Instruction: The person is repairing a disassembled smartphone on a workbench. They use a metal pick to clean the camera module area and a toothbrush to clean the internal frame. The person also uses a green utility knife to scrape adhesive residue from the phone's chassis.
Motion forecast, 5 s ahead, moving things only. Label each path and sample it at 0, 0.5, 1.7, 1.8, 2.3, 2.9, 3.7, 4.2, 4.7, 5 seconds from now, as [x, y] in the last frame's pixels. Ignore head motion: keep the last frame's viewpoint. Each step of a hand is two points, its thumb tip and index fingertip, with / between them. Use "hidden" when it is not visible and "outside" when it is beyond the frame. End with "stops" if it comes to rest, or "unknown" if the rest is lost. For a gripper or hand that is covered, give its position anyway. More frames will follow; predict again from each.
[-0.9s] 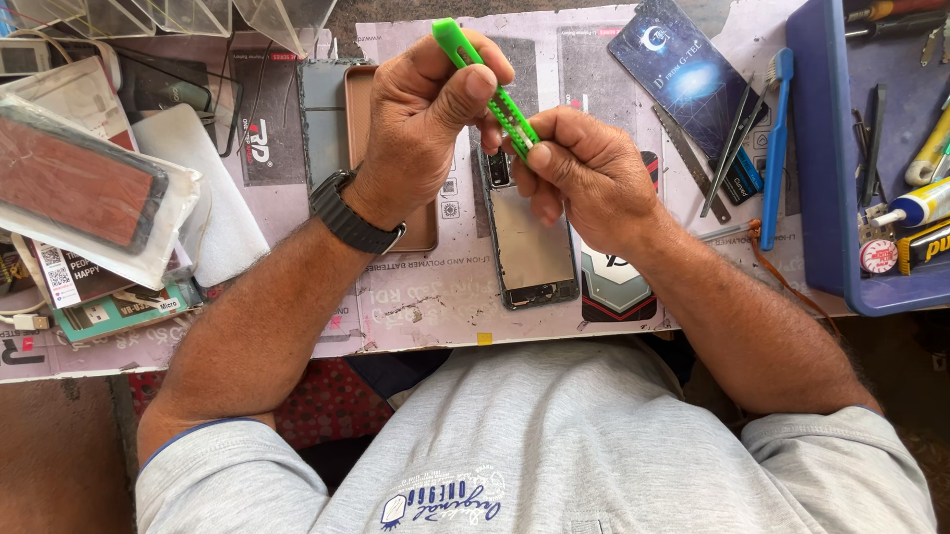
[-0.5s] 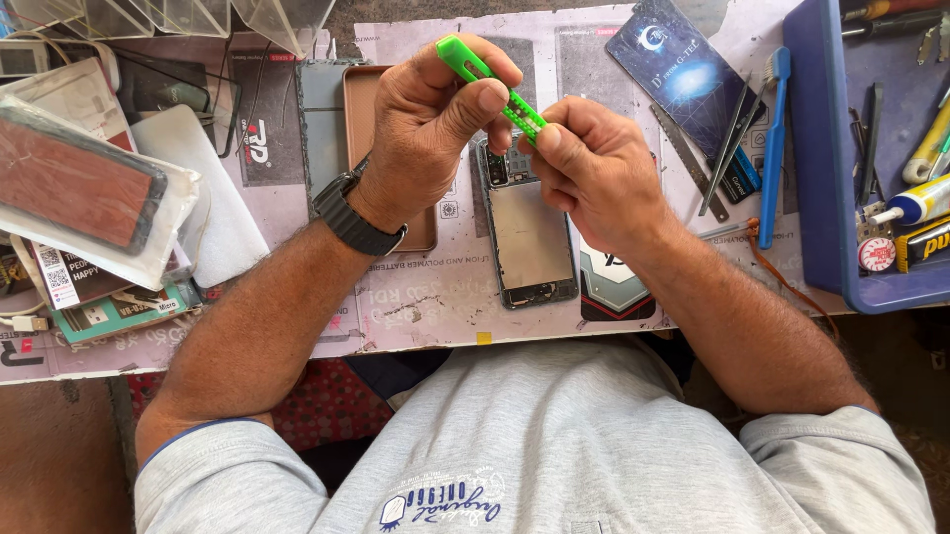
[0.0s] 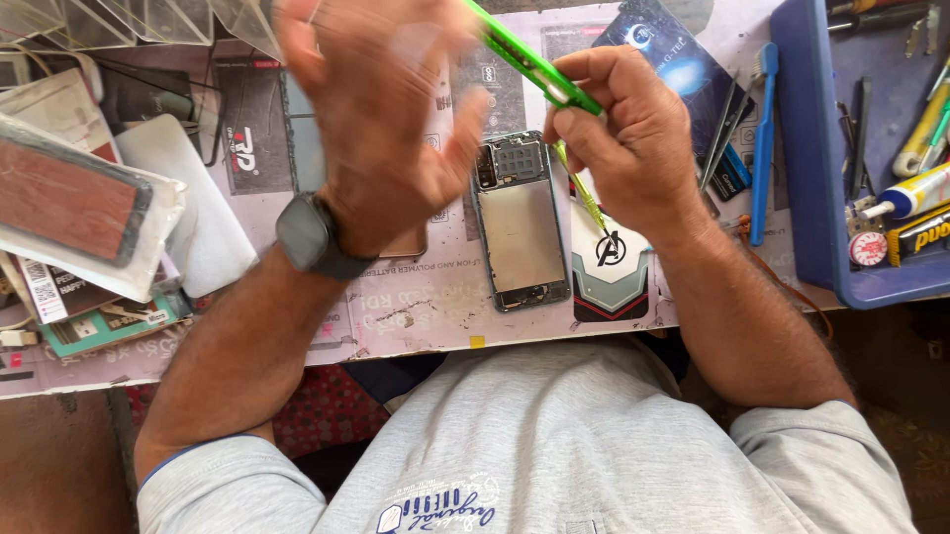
green utility knife: [528, 59] [519, 130] [519, 134] [518, 88] [497, 86] [488, 83] [475, 78] [471, 71] [459, 56] [468, 66]
left hand: [479, 99]/[452, 28] [495, 140]/[505, 115] [504, 143]/[512, 112] [502, 132]/[486, 84] [507, 117]/[527, 89] [497, 112]/[509, 79] [489, 106]/[492, 60] [475, 90]/[484, 58] [430, 49]/[456, 40] [454, 71]/[474, 52]
right hand: [557, 115]/[557, 79] [526, 139]/[540, 123] [522, 144]/[541, 129] [544, 124]/[561, 94] [549, 135]/[528, 113] [536, 149]/[512, 112] [539, 119]/[556, 115] [536, 128]/[544, 113] [542, 154]/[542, 102] [545, 148]/[529, 108]

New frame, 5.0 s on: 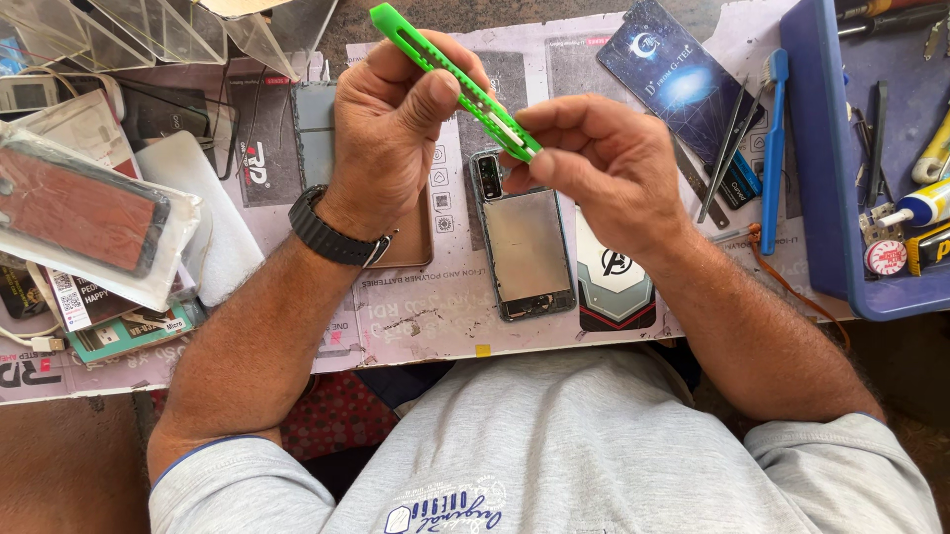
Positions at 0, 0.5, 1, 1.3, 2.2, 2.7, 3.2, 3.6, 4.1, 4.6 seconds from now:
green utility knife: [459, 85] [466, 91] [474, 97] [478, 99] [478, 102] [480, 108] [485, 115] [486, 121] stops
left hand: [443, 91]/[463, 71] [471, 110]/[482, 79] [483, 120]/[484, 82] [484, 118]/[488, 82] [481, 116]/[492, 91] [492, 129]/[501, 101] [497, 138]/[506, 105] [509, 154]/[514, 121] [500, 152]/[505, 126] [501, 143]/[512, 120]
right hand: [537, 160]/[521, 122] [535, 146]/[513, 124] [532, 140]/[551, 133] [532, 146]/[549, 124] [561, 142]/[531, 124] [546, 143]/[532, 134] [546, 146]/[539, 141] [544, 154]/[539, 152] [551, 159]/[511, 146] [540, 156]/[509, 154]

